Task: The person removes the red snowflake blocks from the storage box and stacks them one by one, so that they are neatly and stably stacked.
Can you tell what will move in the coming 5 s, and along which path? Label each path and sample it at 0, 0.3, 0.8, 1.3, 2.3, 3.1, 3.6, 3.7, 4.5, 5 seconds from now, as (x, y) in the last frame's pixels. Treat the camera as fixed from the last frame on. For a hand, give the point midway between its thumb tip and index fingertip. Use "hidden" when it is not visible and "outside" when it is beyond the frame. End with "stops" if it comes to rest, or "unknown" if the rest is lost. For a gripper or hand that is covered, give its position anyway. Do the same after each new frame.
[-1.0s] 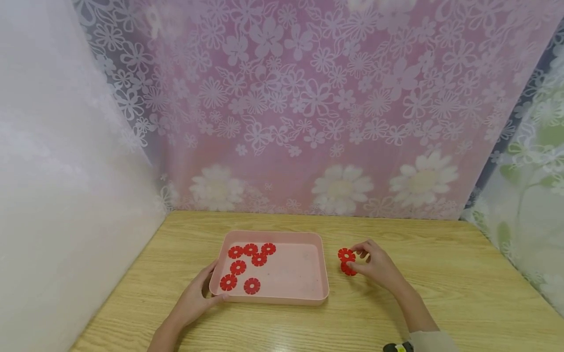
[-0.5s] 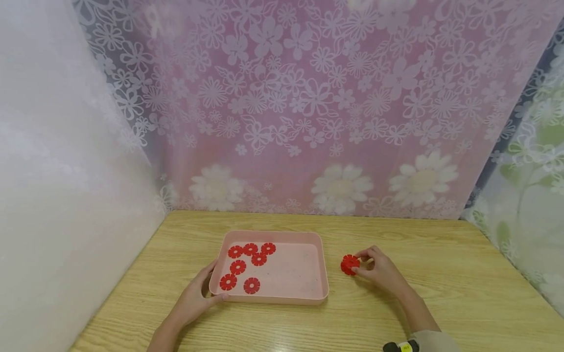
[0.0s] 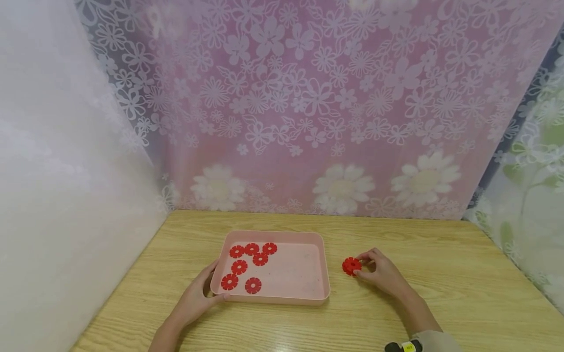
right hand: (360, 265) (359, 266) (358, 266) (358, 266) (361, 256) (295, 260) (268, 276) (265, 279) (261, 285) (261, 287)

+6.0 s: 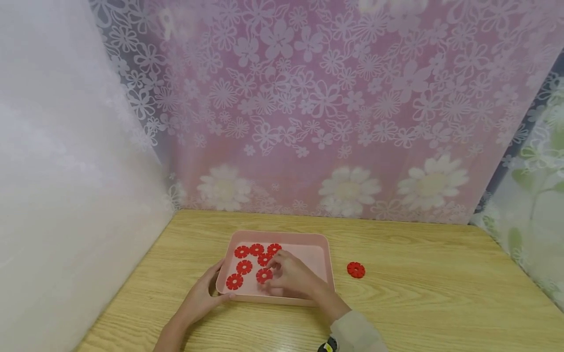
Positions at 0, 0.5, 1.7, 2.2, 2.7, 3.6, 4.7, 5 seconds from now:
red snowflake block: (264, 276) (282, 268) (336, 255) (351, 256) (356, 260) (357, 267) stops
right hand: (272, 277) (290, 269) (343, 256) (358, 258) (364, 261) (364, 268) stops

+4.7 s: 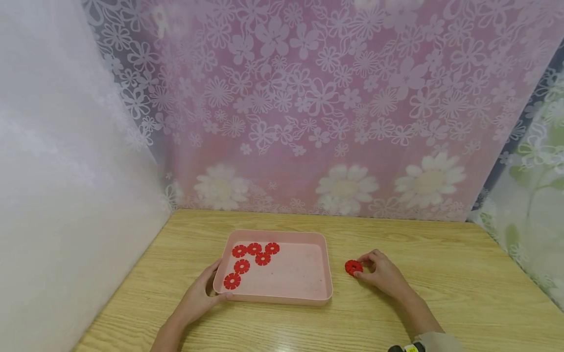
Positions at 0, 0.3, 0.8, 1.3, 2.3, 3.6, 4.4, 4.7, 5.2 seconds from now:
right hand: (361, 267) (361, 267) (361, 264) (358, 250) (295, 250) (269, 258) (270, 260) unknown

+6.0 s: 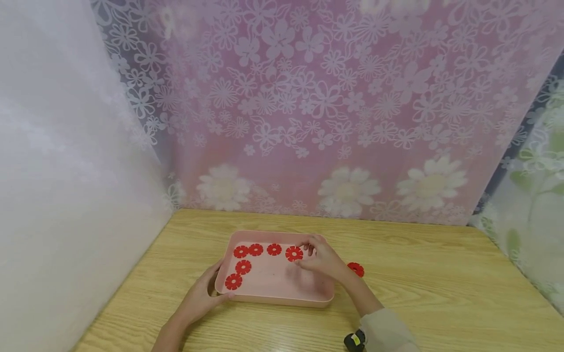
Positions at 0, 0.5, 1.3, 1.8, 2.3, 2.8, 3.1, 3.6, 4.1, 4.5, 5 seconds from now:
red snowflake block: (294, 254) (318, 250) (351, 256) (358, 261) (359, 265) (357, 266) stops
right hand: (301, 255) (326, 252) (358, 256) (366, 260) (365, 266) (364, 267) (363, 268) (363, 268) (367, 262) (359, 253) (318, 246)

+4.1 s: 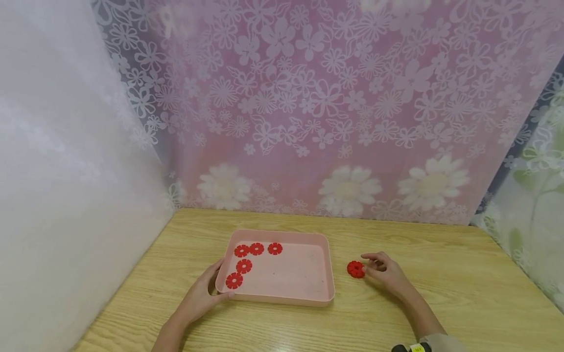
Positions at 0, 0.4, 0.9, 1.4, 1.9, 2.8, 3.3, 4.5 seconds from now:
right hand: (367, 262) (360, 253) (319, 246) (286, 246) (281, 248) (282, 250) (281, 250) (294, 248)

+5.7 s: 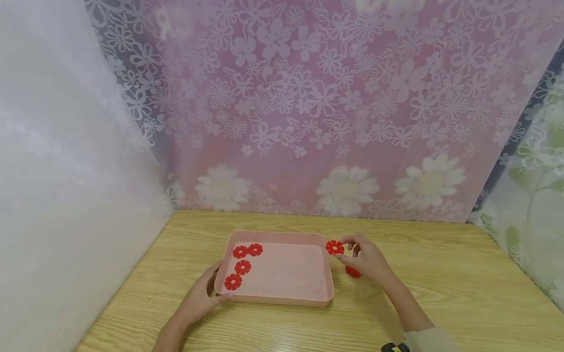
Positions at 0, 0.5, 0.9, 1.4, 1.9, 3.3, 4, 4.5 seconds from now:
red snowflake block: (335, 247) (351, 253) (355, 258) (357, 263) (356, 264) stops
right hand: (343, 250) (358, 254) (364, 259) (365, 265) (365, 266) (364, 265) (348, 252) (296, 257)

